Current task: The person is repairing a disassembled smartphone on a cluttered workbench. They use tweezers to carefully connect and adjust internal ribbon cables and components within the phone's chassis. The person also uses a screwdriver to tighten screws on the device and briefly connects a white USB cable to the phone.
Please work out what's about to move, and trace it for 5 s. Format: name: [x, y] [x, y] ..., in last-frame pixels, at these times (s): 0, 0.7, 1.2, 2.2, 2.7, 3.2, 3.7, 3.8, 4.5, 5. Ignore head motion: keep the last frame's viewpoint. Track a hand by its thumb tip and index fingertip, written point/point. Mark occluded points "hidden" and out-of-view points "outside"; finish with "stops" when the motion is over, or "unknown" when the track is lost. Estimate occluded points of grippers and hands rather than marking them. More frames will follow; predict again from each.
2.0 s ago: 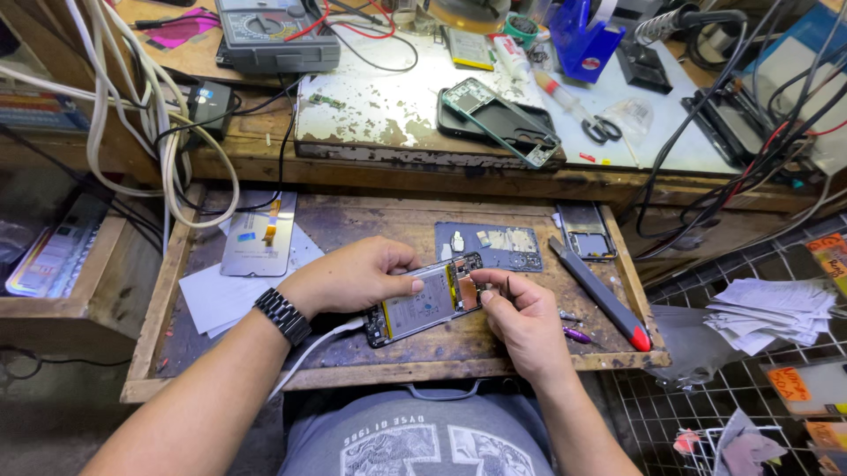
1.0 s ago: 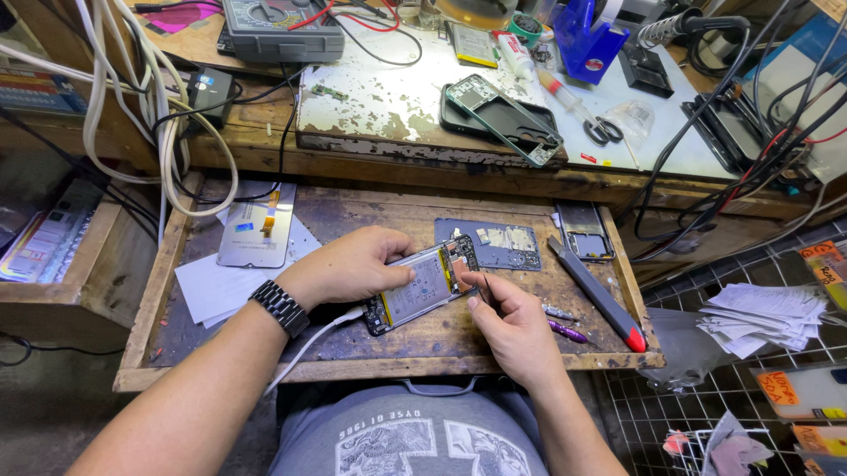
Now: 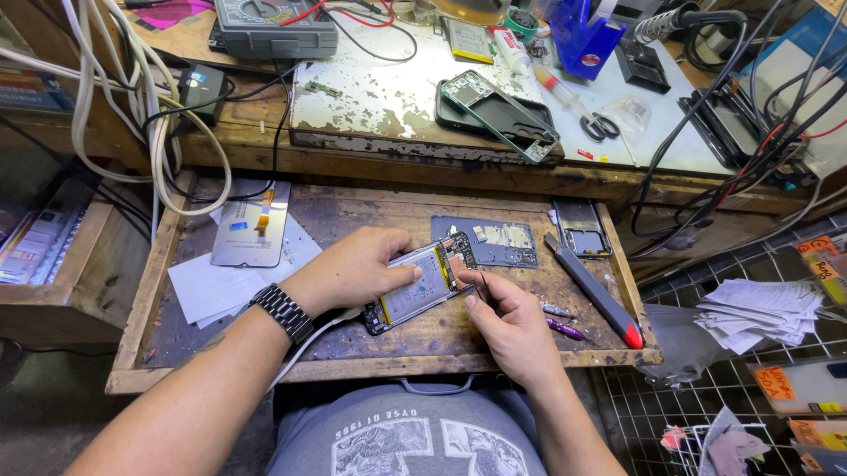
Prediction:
thin dark tweezers: [486, 291] [485, 291] [485, 291] [484, 292] [483, 291] [482, 292] [483, 291] [484, 291] [510, 272] [514, 277]
phone motherboard with copper shield: [462, 259] [461, 260] [461, 260] [460, 260] [459, 258] [459, 258] [459, 258] [459, 258] [459, 260] [480, 245]
left hand: [419, 273]/[413, 265] [417, 267]/[407, 264] [418, 257]/[402, 267] [419, 261]/[412, 262] [424, 282]/[408, 268] [422, 280]/[400, 268] [423, 279]/[407, 268] [421, 278]/[402, 268] [420, 271]/[416, 265] [430, 266]/[436, 262]
right hand: [469, 299]/[458, 276] [467, 300]/[458, 277] [471, 301]/[460, 277] [468, 302]/[458, 277] [466, 303]/[457, 278] [468, 303]/[457, 278] [467, 303]/[456, 278] [468, 302]/[459, 277] [495, 283]/[491, 255] [492, 271]/[504, 238]

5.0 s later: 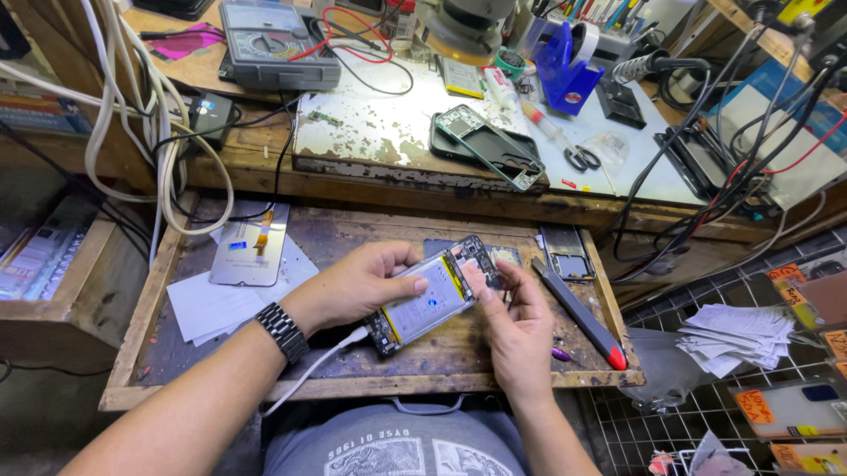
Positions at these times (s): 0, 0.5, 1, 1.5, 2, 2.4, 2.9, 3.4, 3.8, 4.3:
opened smartphone chassis with battery: [430, 296] [427, 295] [428, 292] [429, 286] [428, 279] [404, 239] [392, 233] [421, 278] [435, 280] [439, 282]
thin dark tweezers: [506, 296] [498, 303] [482, 300] [484, 286] [501, 294] [434, 307] [391, 345] [508, 279] [482, 283] [483, 284]
white USB cable: [315, 366] [315, 366] [315, 366] [315, 366] [315, 366] [345, 372] [321, 396] hidden hidden hidden
phone motherboard with copper shield: [474, 266] [465, 260] [466, 255] [464, 249] [460, 240] [412, 194] [401, 187] [456, 242] [461, 237] [463, 239]
left hand: [426, 285]/[432, 281] [426, 290]/[433, 274] [428, 289]/[432, 271] [427, 285]/[428, 266] [426, 276]/[428, 259] [396, 232]/[395, 222] [381, 220]/[382, 210] [423, 273]/[426, 259] [434, 286]/[435, 265] [441, 294]/[438, 266]
right hand: [485, 291]/[496, 259] [475, 295]/[479, 285] [462, 295]/[463, 283] [462, 284]/[469, 275] [480, 280]/[479, 278] [403, 316]/[402, 311] [360, 360]/[345, 350] [483, 269]/[482, 257] [457, 279]/[458, 268] [464, 274]/[467, 259]

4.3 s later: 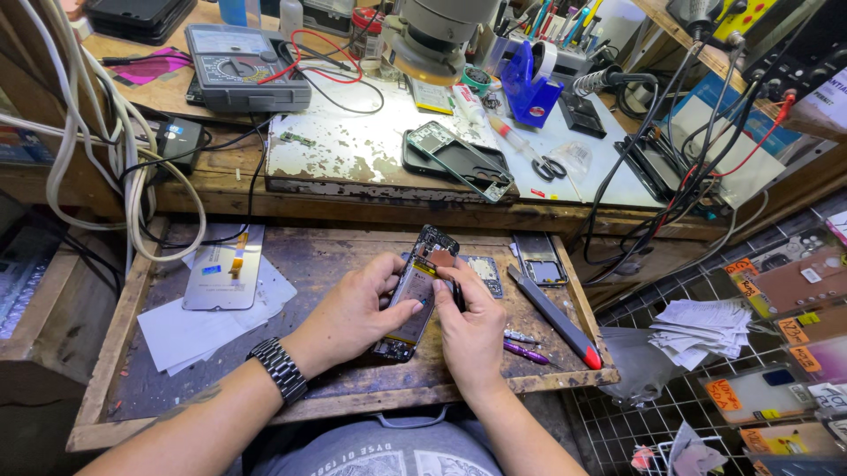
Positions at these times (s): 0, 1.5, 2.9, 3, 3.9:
thin dark tweezers: [458, 294] [490, 278] [487, 280] stops
right hand: [439, 285]/[441, 269] [464, 268]/[468, 245] [477, 283]/[480, 259] [483, 283]/[486, 266] [480, 289]/[478, 269]

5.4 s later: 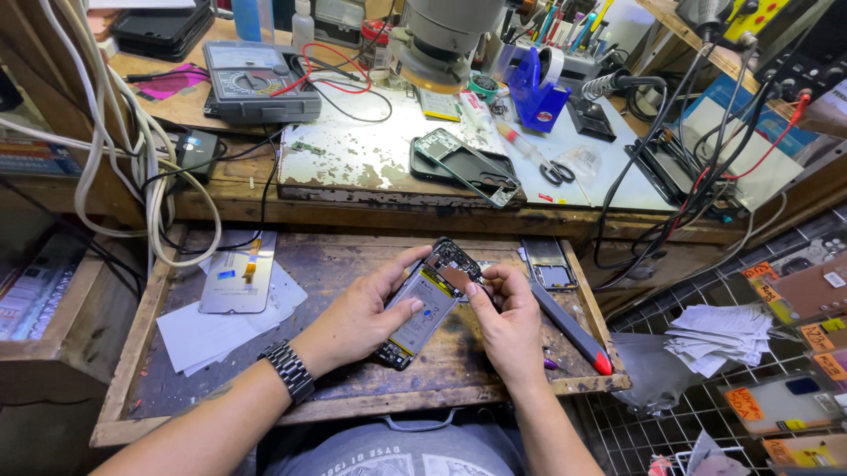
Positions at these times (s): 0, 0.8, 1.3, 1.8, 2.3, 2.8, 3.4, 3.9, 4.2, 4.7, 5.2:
opened smartphone chassis with battery: [426, 304] [426, 305] [423, 311] [425, 309] [425, 306] [416, 306] [409, 304] [414, 269] [423, 270] [424, 281] [430, 311]
phone motherboard with copper shield: [453, 268] [452, 269] [451, 273] [450, 273] [457, 267] [448, 256] [438, 257] [445, 281] [448, 281] [447, 289] [449, 322]
left hand: [417, 306]/[428, 247] [418, 308]/[427, 249] [418, 315]/[430, 246] [416, 313]/[432, 247] [417, 310]/[437, 246] [414, 310]/[431, 245] [409, 307]/[412, 234] [405, 296]/[407, 252] [409, 296]/[407, 261] [416, 315]/[431, 273] [428, 364]/[393, 338]
right hand: [470, 288]/[479, 275] [470, 288]/[478, 285] [467, 291]/[476, 287] [471, 292]/[478, 278] [465, 283]/[467, 253] [440, 268]/[442, 251] [437, 273]/[445, 251] [439, 299]/[448, 272] [448, 301]/[453, 280] [462, 309]/[455, 286] [467, 342]/[456, 317]

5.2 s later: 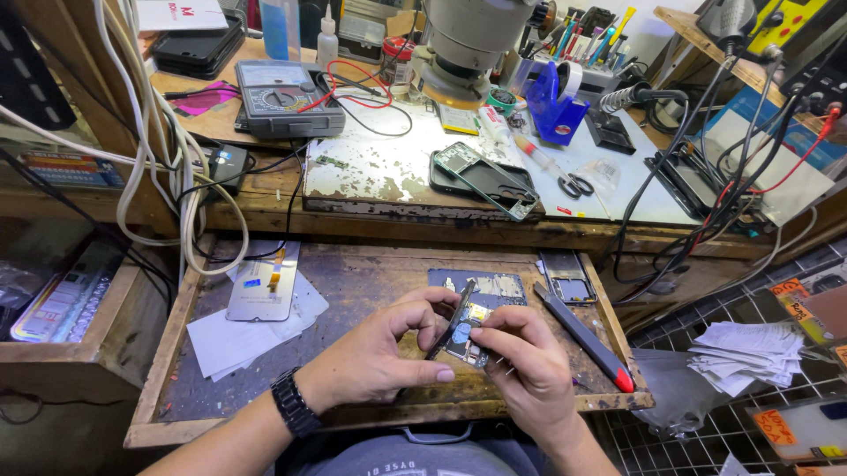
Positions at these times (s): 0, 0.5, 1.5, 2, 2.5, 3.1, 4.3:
opened smartphone chassis with battery: [450, 324] [448, 330] [432, 331] [432, 332] [433, 339] [435, 338] [468, 384]
phone motherboard with copper shield: [468, 336] [474, 342] [447, 288] [438, 291] [438, 297] [443, 296] [461, 425]
left hand: [448, 377]/[413, 350] [447, 385]/[417, 351] [438, 317]/[442, 294] [434, 314]/[442, 285] [432, 319]/[442, 271] [431, 327]/[446, 276] [444, 430]/[471, 389]
right hand: [487, 357]/[476, 331] [490, 359]/[483, 337] [466, 291]/[466, 273] [471, 306]/[452, 275] [470, 315]/[452, 278] [467, 318]/[460, 276] [484, 427]/[492, 409]

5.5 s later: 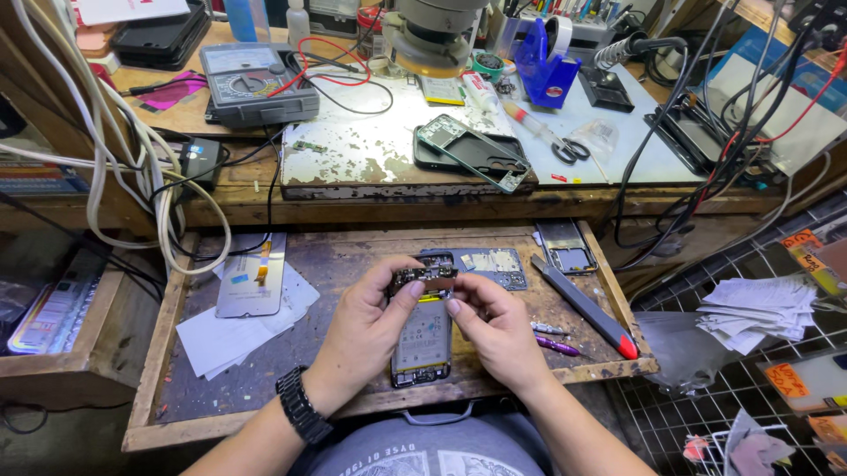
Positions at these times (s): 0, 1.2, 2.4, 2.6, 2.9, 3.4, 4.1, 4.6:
left hand: [421, 287]/[424, 269] [407, 271]/[407, 271] [411, 275]/[407, 272] [412, 274]/[406, 270] [413, 276]/[407, 271] [413, 282]/[407, 259] stops

